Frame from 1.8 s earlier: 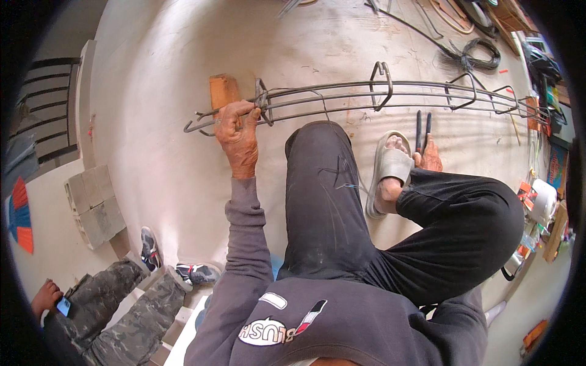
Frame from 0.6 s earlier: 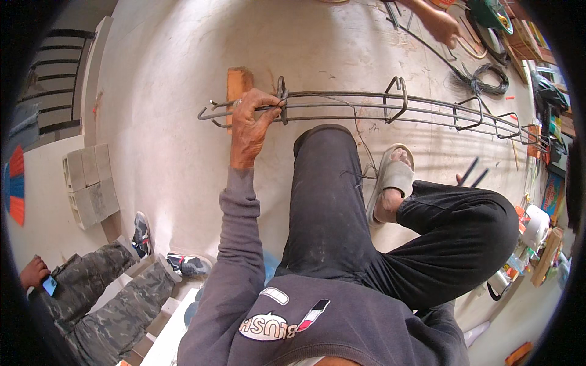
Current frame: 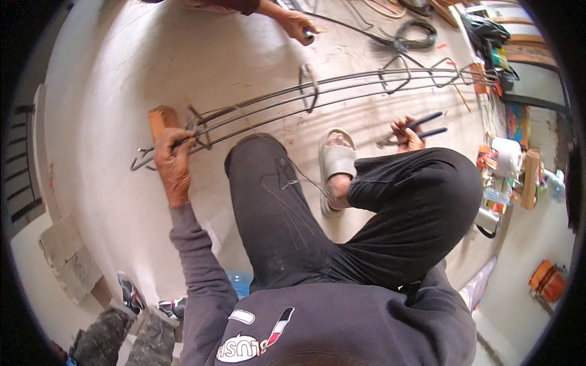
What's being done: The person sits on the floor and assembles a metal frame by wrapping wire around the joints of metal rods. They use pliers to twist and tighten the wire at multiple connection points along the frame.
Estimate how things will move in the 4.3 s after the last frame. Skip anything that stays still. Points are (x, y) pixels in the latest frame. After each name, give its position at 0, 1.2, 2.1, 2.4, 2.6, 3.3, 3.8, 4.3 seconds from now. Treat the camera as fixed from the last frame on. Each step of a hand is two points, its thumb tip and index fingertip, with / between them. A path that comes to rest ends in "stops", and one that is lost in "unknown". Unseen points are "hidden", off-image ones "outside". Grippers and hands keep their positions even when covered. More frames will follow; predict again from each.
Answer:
long pliers with dark blue handles: (410, 132) (375, 151) (405, 66) (250, 43) (222, 60) (199, 87) (188, 100) (190, 103)
metal rod frame with rectangular rings: (309, 96) (286, 104) (294, 100) (293, 100) (294, 99) (289, 102) stops
long strands of thin tie wire: (288, 165) (294, 182) (277, 122) (280, 119) (284, 116) (289, 120) (291, 123) (285, 133)
left hand: (190, 143)/(188, 139) (192, 142)/(189, 137) (198, 139)/(194, 134) (198, 137)/(194, 134) (199, 135)/(196, 132) (197, 134)/(190, 133) (201, 139)/(189, 125) (205, 136)/(195, 126)
right hand: (402, 128)/(404, 117) (376, 155)/(385, 151) (404, 62)/(386, 55) (282, 23)/(246, 12) (252, 34)/(205, 33) (217, 62)/(175, 66) (200, 68)/(167, 71) (193, 80)/(180, 74)

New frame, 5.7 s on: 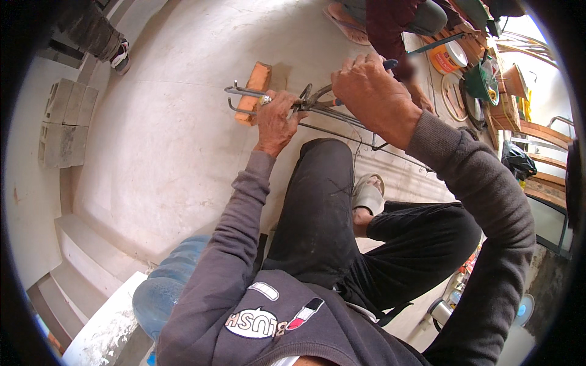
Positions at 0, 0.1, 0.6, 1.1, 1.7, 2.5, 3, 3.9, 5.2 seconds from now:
long pliers with dark blue handles: (335, 95) (335, 97) (346, 107) (349, 116) (349, 136) (353, 135) (355, 127) (333, 115) (350, 132)
metal rod frame with rectangular rings: (375, 135) (376, 137) (376, 136) (370, 141) (343, 123) (298, 110) (298, 110) (323, 123) (375, 134)
long strands of thin tie wire: (357, 146) (356, 148) (333, 116) (260, 103) (299, 92) (356, 85) (367, 74) hidden hidden
left hand: (308, 115)/(299, 104) (307, 115)/(299, 103) (307, 115)/(300, 103) (309, 113)/(301, 101) (305, 114)/(299, 103) (351, 136)/(359, 105) (355, 124)/(355, 112) (308, 121)/(302, 105) (307, 117)/(300, 106)
right hand: (353, 89)/(359, 85) (355, 95)/(362, 92) (368, 115)/(373, 111) (362, 134)/(367, 130) (356, 153)/(360, 156) (360, 143)/(358, 150) (375, 138)/(379, 119) (362, 128)/(363, 120) (378, 156)/(382, 159)

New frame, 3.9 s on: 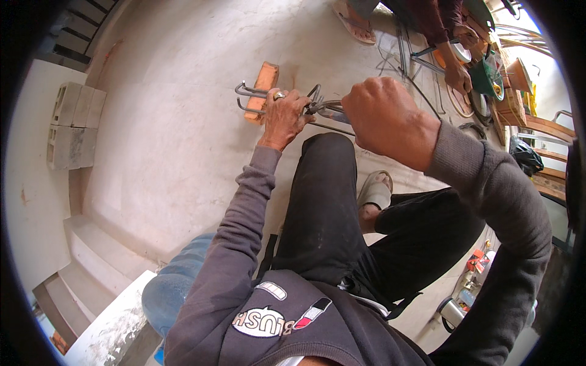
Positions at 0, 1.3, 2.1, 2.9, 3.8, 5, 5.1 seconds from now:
long pliers with dark blue handles: (339, 111) (356, 128) (355, 132) (352, 125) (370, 130) stops
metal rod frame with rectangular rings: (330, 120) (381, 130) (378, 126) (379, 124) (305, 109) stops
long strands of thin tie wire: hidden hidden hidden hidden (373, 163) (339, 69) (335, 75)
left hand: (316, 119)/(309, 103) (314, 115)/(307, 104) (313, 113)/(307, 104) (312, 114)/(306, 104) (363, 124)/(373, 111) (370, 130)/(369, 100) (370, 129)/(369, 101)
right hand: (368, 123)/(369, 115) (384, 151)/(388, 153) (383, 149)/(384, 149) (379, 146)/(374, 161) (392, 138)/(390, 112) (385, 142)/(395, 136) (388, 139)/(398, 127)

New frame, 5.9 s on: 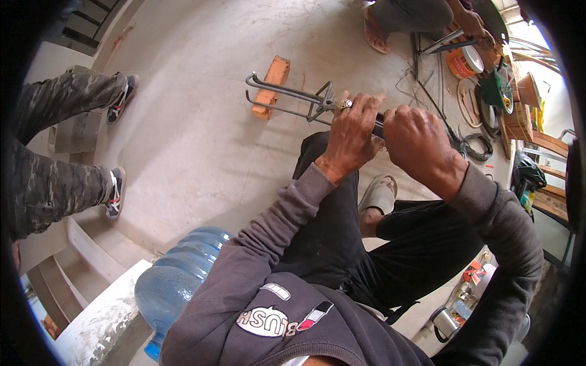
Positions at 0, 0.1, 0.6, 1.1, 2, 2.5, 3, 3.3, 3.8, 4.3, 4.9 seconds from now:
long pliers with dark blue handles: (376, 123) (380, 123) (364, 109) (377, 108) (383, 128) (386, 124) (372, 115) (385, 114) (382, 126) (384, 131) (387, 127)
long strands of thin tie wire: (407, 87) hidden hidden hidden hidden hidden hidden hidden (373, 169) hidden hidden
left hand: (385, 136)/(384, 97) (388, 141)/(383, 94) (384, 119)/(384, 92) (382, 114)/(379, 79) (381, 121)/(390, 105) (396, 132)/(393, 95) (385, 124)/(393, 98) (382, 129)/(382, 86) (380, 124)/(391, 99) (380, 130)/(390, 112) (377, 124)/(385, 115)
right hand: (396, 134)/(399, 130) (397, 132)/(401, 131) (397, 114)/(403, 108) (395, 110)/(396, 94) (402, 131)/(404, 114) (395, 142)/(409, 153) (402, 114)/(400, 96) (413, 118)/(415, 119) (406, 130)/(408, 117) (402, 145)/(403, 153) (406, 133)/(409, 131)

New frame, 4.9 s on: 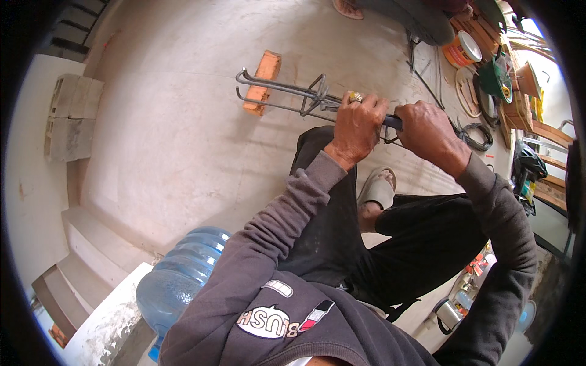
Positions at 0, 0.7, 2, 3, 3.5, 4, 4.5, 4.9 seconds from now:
long pliers with dark blue handles: (385, 119) (430, 147) (422, 199) stops
metal rod frame with rectangular rings: (309, 102) (387, 124) (412, 124) (405, 129) (403, 130) (402, 131) stops
short piece of thin tie wire: hidden hidden hidden (440, 172) (433, 154) (428, 156) stops
left hand: (374, 116)/(381, 107) (329, 92)/(325, 86) (392, 167)/(394, 166) (395, 109)/(375, 119) (410, 111)/(400, 123) (410, 119)/(400, 128) (409, 131)/(396, 134) (407, 134)/(390, 135)
right hand: (404, 125)/(407, 123) (449, 180)/(431, 171) (478, 196)/(481, 181) (435, 177)/(431, 175) (422, 152)/(415, 146) (422, 149)/(414, 144) (421, 152)/(416, 146) (419, 153)/(416, 149)

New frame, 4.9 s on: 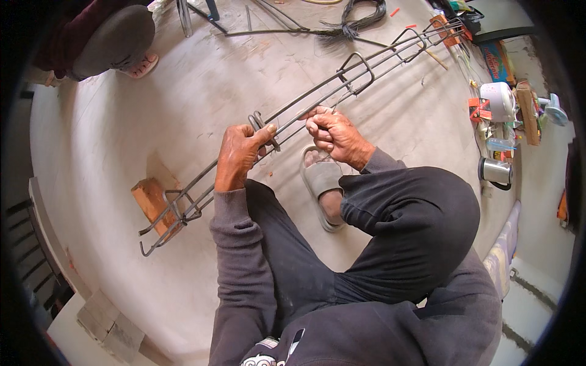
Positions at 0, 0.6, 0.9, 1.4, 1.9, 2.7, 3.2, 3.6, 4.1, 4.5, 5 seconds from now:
short piece of thin tie wire: (328, 112) (333, 115) (333, 115) (339, 120) (328, 169) (280, 154) (284, 151) (288, 148) (291, 143) (295, 142) (284, 143)
left hand: (276, 127)/(265, 145) (280, 135)/(269, 148) (280, 138)/(270, 148) (280, 133)/(271, 145) (272, 134)/(266, 148) (258, 136)/(260, 148) (273, 140)/(273, 147) (274, 138)/(272, 141) (282, 135)/(276, 138) (285, 134)/(278, 136) (274, 140)/(269, 142)
right hand: (313, 115)/(306, 117) (317, 120)/(310, 117) (315, 120)/(306, 116) (337, 140)/(332, 138) (341, 179)/(339, 178) (290, 165)/(286, 176) (295, 162)/(293, 172) (301, 158)/(296, 167) (307, 145)/(304, 148) (306, 147)/(307, 146) (295, 151)/(298, 147)

